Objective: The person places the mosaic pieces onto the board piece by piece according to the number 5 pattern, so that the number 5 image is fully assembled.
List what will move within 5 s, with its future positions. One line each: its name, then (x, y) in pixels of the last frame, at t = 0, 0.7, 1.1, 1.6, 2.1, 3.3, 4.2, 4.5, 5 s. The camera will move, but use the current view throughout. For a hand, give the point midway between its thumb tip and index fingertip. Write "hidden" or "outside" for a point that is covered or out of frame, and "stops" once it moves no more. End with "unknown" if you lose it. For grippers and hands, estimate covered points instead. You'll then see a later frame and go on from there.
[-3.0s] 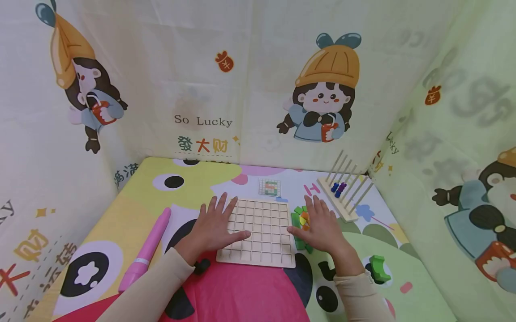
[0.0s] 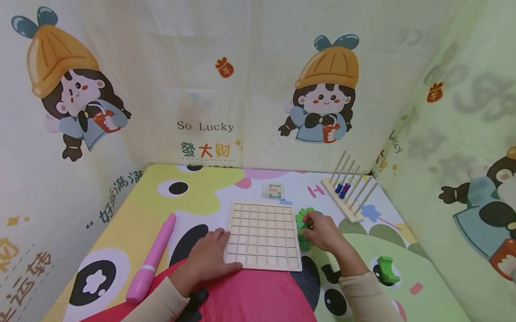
green rounded mosaic piece: (304, 226) (283, 213) (270, 211) (256, 215) stops
right hand: (304, 229) (283, 216) (269, 212) (255, 215) (254, 217) (254, 214) (308, 222) (322, 233) (331, 239)

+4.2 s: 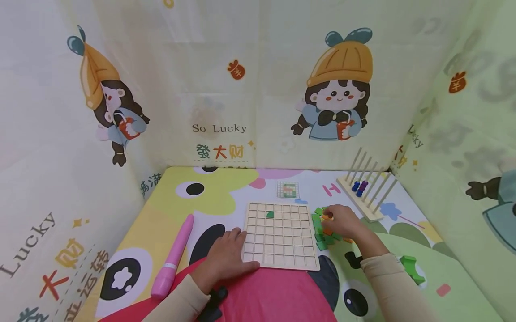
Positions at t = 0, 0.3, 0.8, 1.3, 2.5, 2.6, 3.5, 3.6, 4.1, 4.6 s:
orange square mosaic piece: (348, 240) (349, 237) (349, 233) (346, 234) (305, 215) (303, 214) (276, 217) (274, 218) (269, 220) (269, 221)
right hand: (323, 221) (338, 232) (348, 238) (350, 240) (306, 217) (304, 216) (276, 219) (274, 219) (269, 223) (269, 223)

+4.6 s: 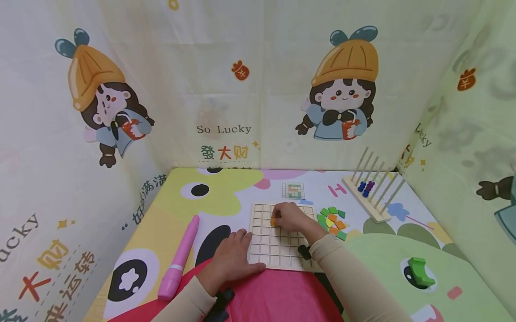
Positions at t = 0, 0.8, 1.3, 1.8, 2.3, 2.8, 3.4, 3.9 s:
orange square mosaic piece: (340, 224) (340, 224) (340, 224) (340, 224) (339, 224) (338, 223) (322, 216) (296, 218)
right hand: (274, 223) (274, 224) (295, 220) (331, 222) (343, 230) (342, 227) (324, 218) (298, 219)

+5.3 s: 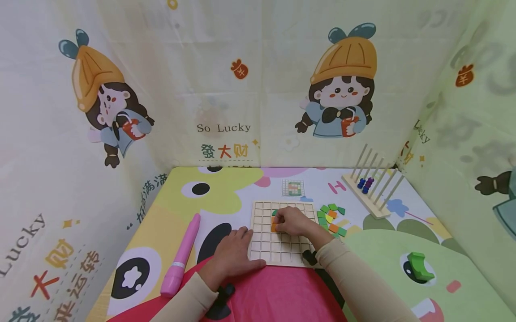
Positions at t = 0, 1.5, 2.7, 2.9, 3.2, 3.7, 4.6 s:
orange square mosaic piece: (334, 228) hidden (332, 227) (332, 227) (333, 227) (317, 218) (284, 227)
right hand: (276, 229) (313, 220) (336, 232) (336, 231) (335, 230) (318, 219) (285, 227)

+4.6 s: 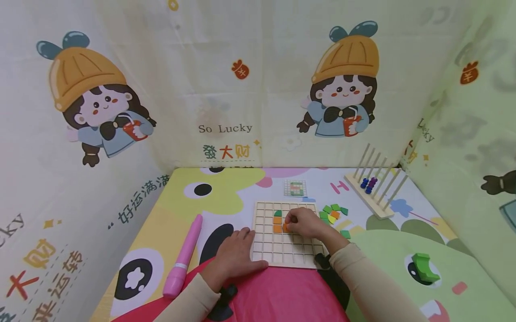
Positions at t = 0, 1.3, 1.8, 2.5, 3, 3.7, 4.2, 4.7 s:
orange square mosaic piece: (335, 215) (335, 215) (335, 214) (334, 213) (334, 213) (330, 213) (313, 211) (301, 217)
right hand: (287, 228) (293, 226) (325, 216) (338, 216) (338, 215) (333, 214) (315, 211) (302, 218)

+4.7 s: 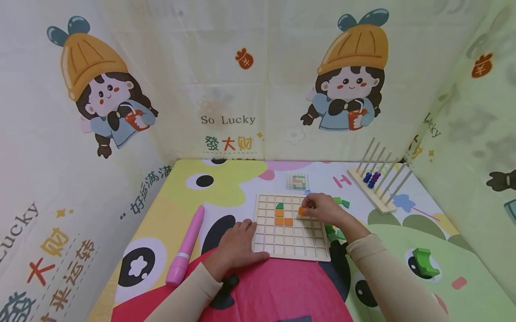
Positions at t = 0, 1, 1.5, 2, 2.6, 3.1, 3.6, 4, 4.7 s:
orange square mosaic piece: (302, 211) (296, 221) stops
light green square mosaic piece: (337, 200) (337, 200) (337, 200) (337, 200) (337, 200) (337, 200) (337, 201) (337, 202) (311, 200)
right hand: (303, 212) (298, 221) (297, 222) (297, 222) (319, 212) (342, 201) (338, 204) (339, 204) (312, 199)

